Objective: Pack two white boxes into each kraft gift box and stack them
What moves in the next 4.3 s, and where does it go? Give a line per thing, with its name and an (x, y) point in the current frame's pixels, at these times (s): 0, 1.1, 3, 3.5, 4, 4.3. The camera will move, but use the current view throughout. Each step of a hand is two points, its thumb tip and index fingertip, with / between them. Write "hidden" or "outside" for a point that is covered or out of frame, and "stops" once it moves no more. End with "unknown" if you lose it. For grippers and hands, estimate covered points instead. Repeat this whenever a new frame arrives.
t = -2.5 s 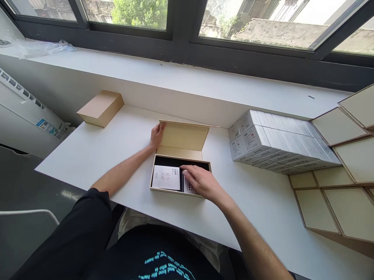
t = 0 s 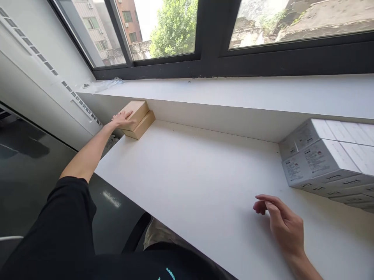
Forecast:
left hand: (132, 120)/(129, 109) (128, 126)/(123, 122) (138, 133)/(120, 123) unknown
right hand: (265, 200)/(256, 201) (256, 202)/(247, 202) stops

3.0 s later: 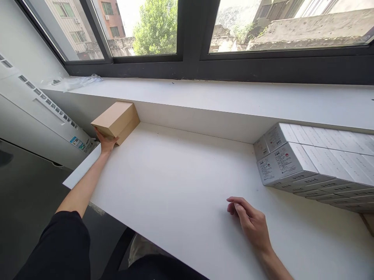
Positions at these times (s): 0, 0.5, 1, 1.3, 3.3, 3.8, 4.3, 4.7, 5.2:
kraft gift box: hidden hidden hidden hidden hidden hidden (260, 263) (219, 220) (198, 210)

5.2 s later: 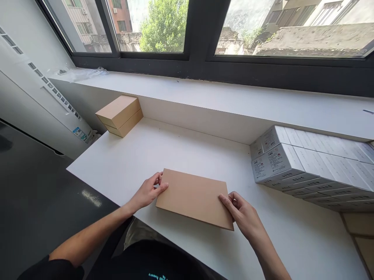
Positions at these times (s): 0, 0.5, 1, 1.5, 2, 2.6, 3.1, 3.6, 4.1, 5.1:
kraft gift box: (195, 199) (194, 207) (196, 205) (195, 190) (195, 190) (192, 188) (194, 189) stops
small white product box: (281, 159) (281, 159) (281, 159) (282, 164) (269, 174) (203, 207) (202, 209) (212, 212) (212, 212) hidden
small white product box: (262, 167) (262, 167) (262, 167) (262, 167) (262, 167) (262, 167) (262, 167) (262, 167) (259, 170) (214, 205)
left hand: (167, 183)/(160, 186) (164, 185)/(160, 187) (168, 196)/(167, 180) (181, 145)/(179, 148) (179, 144)/(178, 148) stops
right hand: (220, 194)/(230, 207) (225, 201)/(229, 212) (244, 207)/(226, 205) (290, 172)/(304, 169) (283, 192)/(281, 183) (224, 231)/(218, 224) (189, 213)/(193, 211) (244, 185)/(238, 180) (257, 182)/(266, 171) (230, 234)/(218, 215)

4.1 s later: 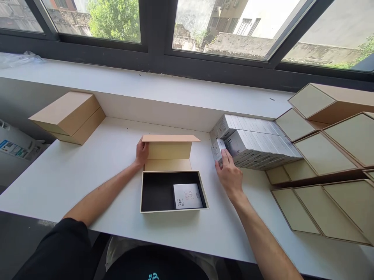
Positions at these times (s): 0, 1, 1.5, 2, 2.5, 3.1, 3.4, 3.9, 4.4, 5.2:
small white product box: (219, 151) (188, 192) (184, 194) (184, 195) (187, 195) stops
small white product box: (223, 125) (223, 125) (223, 125) (223, 125) (223, 125) (223, 125) (222, 124) (219, 120) (154, 190) (149, 199)
right hand: (218, 160)/(223, 150) (203, 212)/(192, 199) (176, 199)/(172, 191) (169, 201)/(169, 188) (228, 128)/(233, 128) (223, 125)/(236, 122) (223, 128)/(229, 124) (227, 120)/(228, 117) (172, 196)/(163, 195) (167, 182)/(157, 177)

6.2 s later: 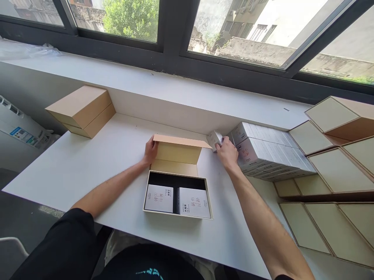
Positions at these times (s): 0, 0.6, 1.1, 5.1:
kraft gift box: (178, 182) (176, 179) (175, 178) (72, 85)
small white product box: (215, 141) (168, 187) (157, 197) hidden
left hand: (159, 137)/(157, 144) (158, 137)/(156, 143) (157, 136)/(156, 142) (70, 121)/(66, 122)
right hand: (217, 144)/(222, 140) (177, 180)/(175, 176) (163, 187)/(166, 191) (210, 181)/(207, 182)

